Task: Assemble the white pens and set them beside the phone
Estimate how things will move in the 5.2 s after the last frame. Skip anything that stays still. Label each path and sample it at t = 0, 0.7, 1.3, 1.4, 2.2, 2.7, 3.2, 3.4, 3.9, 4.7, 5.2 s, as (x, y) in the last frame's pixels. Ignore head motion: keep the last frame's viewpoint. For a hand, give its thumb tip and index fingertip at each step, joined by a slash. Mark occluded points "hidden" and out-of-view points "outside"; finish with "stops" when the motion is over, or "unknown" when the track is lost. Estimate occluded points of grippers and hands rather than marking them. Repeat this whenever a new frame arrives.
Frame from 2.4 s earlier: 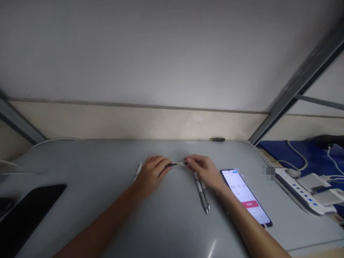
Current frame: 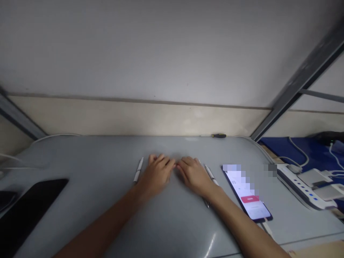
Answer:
clear pen with black grip: (176, 164) (176, 166) (176, 163) (176, 164) (176, 162) (172, 158) (176, 160) (178, 161) (176, 165) (174, 163) (175, 162)
left hand: (169, 167)/(172, 171) (168, 166)/(171, 171) (171, 166)/(171, 168) (171, 167)/(172, 168) (170, 164)/(173, 165) (165, 160)/(172, 159) (165, 162)/(172, 161) (166, 163)/(172, 162) (171, 167)/(174, 169) (170, 164)/(171, 166) (170, 164)/(172, 165)
right hand: (178, 168)/(178, 171) (180, 168)/(180, 166) (183, 164)/(181, 165) (183, 165)/(183, 166) (187, 164)/(182, 163) (195, 150)/(195, 149) (191, 160)/(185, 158) (191, 161)/(184, 160) (182, 166)/(180, 167) (185, 162)/(186, 171) (183, 163)/(184, 167)

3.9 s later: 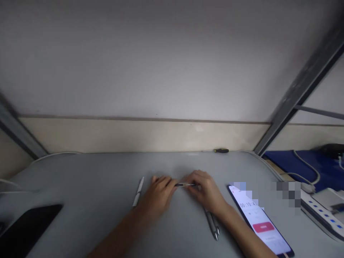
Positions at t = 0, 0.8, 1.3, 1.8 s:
right hand: (187, 185)/(185, 186) (189, 181)/(191, 190) (188, 182)/(189, 186) (189, 184)/(190, 186)

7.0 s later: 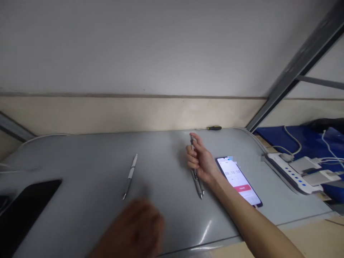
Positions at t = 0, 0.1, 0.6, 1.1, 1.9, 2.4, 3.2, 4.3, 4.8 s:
clear pen with black grip: (193, 154) (194, 156) (196, 159) (195, 151) (206, 177) (205, 177) (202, 187) stops
white pen with gray grip: (130, 176) (130, 176) (130, 177) (144, 151) (147, 157) (147, 158) (147, 159) (147, 159) (168, 161)
gray pen with silver tip: hidden hidden hidden hidden (218, 192) (217, 187) (206, 181) (207, 190) (207, 190)
left hand: (150, 214)/(156, 216) (143, 187)/(144, 184) (135, 164)/(137, 160) (147, 150)/(149, 147) (150, 156)/(152, 154) (150, 156)/(153, 156) (151, 157)/(153, 156) (150, 158)/(148, 161) (165, 166)/(165, 164)
right hand: (192, 140)/(190, 135) (192, 141)/(190, 135) (192, 140)/(192, 138) (193, 140)/(193, 132) (198, 153)/(197, 151) (197, 154)/(197, 151) (201, 156)/(196, 151) (196, 153)/(193, 148) (177, 158)/(178, 166)

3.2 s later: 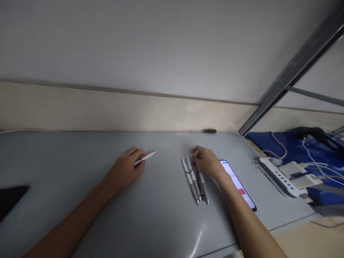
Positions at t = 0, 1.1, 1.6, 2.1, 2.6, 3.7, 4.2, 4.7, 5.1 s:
white pen with gray grip: (140, 161) (140, 162) (164, 165) (161, 161) (159, 162) (160, 161) (161, 161) (163, 160) (166, 156)
gray pen with silver tip: (203, 186) (206, 198) stops
left hand: (144, 159)/(147, 159) (144, 161)/(141, 163) (160, 169)/(160, 168) (155, 163)/(155, 164) (150, 162)/(150, 170) (152, 162)/(155, 165) (154, 163)/(156, 166) (155, 164)/(157, 166) (152, 161)/(159, 156)
right hand: (197, 160)/(192, 154) (192, 156)/(189, 151) (174, 161)/(174, 170) (176, 157)/(178, 171) (174, 162)/(175, 168) (175, 161)/(176, 159) (175, 162)/(173, 161) (177, 161)/(175, 163) (182, 159)/(178, 158)

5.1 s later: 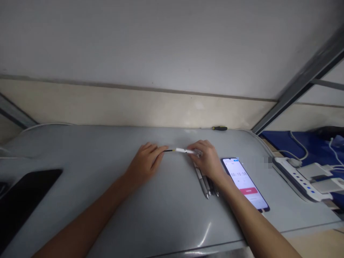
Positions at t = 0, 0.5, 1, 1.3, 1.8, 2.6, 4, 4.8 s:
white pen with gray grip: (176, 150) (176, 150) (174, 156) (175, 158) (172, 154) (171, 155) (170, 156) (206, 151)
left hand: (163, 155)/(169, 151) (161, 153)/(167, 151) (168, 158)/(172, 157) (170, 160)/(171, 162) (165, 156)/(167, 158) (166, 157)/(168, 158) (163, 156)/(163, 160) (164, 156)/(166, 153)
right hand: (191, 154)/(187, 152) (193, 152)/(188, 151) (186, 156)/(182, 155) (181, 160)/(181, 158) (185, 157)/(184, 154) (185, 156)/(184, 154) (181, 160)/(179, 157) (208, 134)/(205, 131)

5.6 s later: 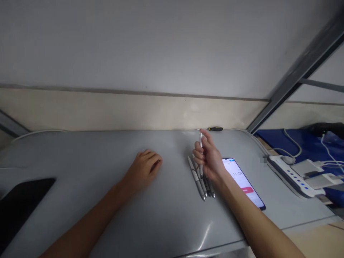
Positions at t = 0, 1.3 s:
white pen with gray grip: (201, 153) (192, 164)
left hand: (160, 161)/(161, 166) (153, 168)/(163, 166)
right hand: (202, 136)/(202, 135) (186, 149)/(185, 152)

